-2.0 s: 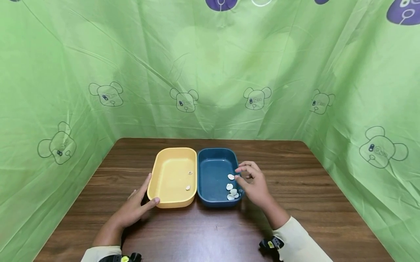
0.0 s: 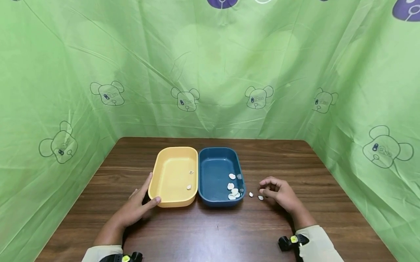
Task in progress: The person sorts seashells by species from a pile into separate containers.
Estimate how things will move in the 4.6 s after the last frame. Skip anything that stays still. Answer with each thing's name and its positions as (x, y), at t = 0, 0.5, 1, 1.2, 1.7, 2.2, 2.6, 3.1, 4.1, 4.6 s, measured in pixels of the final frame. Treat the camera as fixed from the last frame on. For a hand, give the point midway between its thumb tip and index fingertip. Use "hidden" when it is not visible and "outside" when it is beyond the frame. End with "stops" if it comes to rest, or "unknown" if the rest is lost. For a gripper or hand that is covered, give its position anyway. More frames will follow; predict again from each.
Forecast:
small white seashell: (261, 197) (261, 197) (261, 198) (260, 198) (260, 196) (260, 195) (260, 193) (259, 189) (257, 176) (249, 170)
right hand: (260, 190) (259, 197) (259, 201) (259, 201) (260, 200) (259, 198) (259, 196) (258, 193) (256, 178) (248, 173)

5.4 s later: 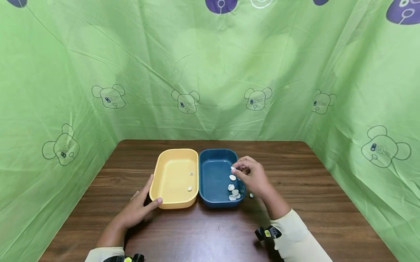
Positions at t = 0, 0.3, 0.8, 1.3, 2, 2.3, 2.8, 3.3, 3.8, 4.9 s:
small white seashell: (233, 169) (227, 167) (217, 168) (207, 172) (194, 181) (174, 190) stops
right hand: (231, 171) (225, 170) (215, 169) (204, 174) (191, 183) (191, 183) (196, 181) (206, 178) (222, 177) (251, 178)

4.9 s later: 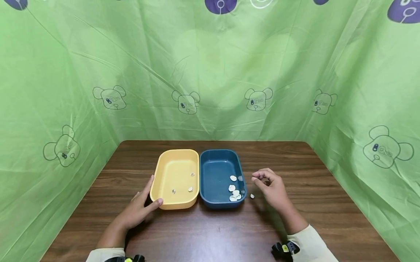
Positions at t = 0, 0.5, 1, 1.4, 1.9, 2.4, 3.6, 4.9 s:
small white seashell: (252, 196) (252, 196) (252, 196) (251, 196) (252, 195) (252, 195) (254, 189) (249, 168)
right hand: (252, 179) (255, 184) (252, 193) (251, 198) (251, 198) (252, 198) (254, 191) (249, 170)

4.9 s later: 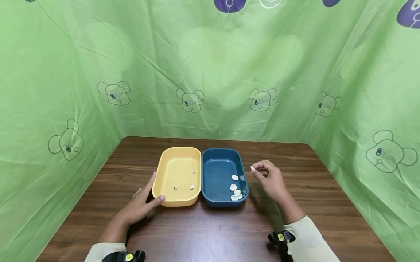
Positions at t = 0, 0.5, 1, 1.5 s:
small white seashell: (253, 168) (243, 168) (232, 167) (217, 169)
right hand: (251, 170) (241, 169) (230, 168) (215, 170)

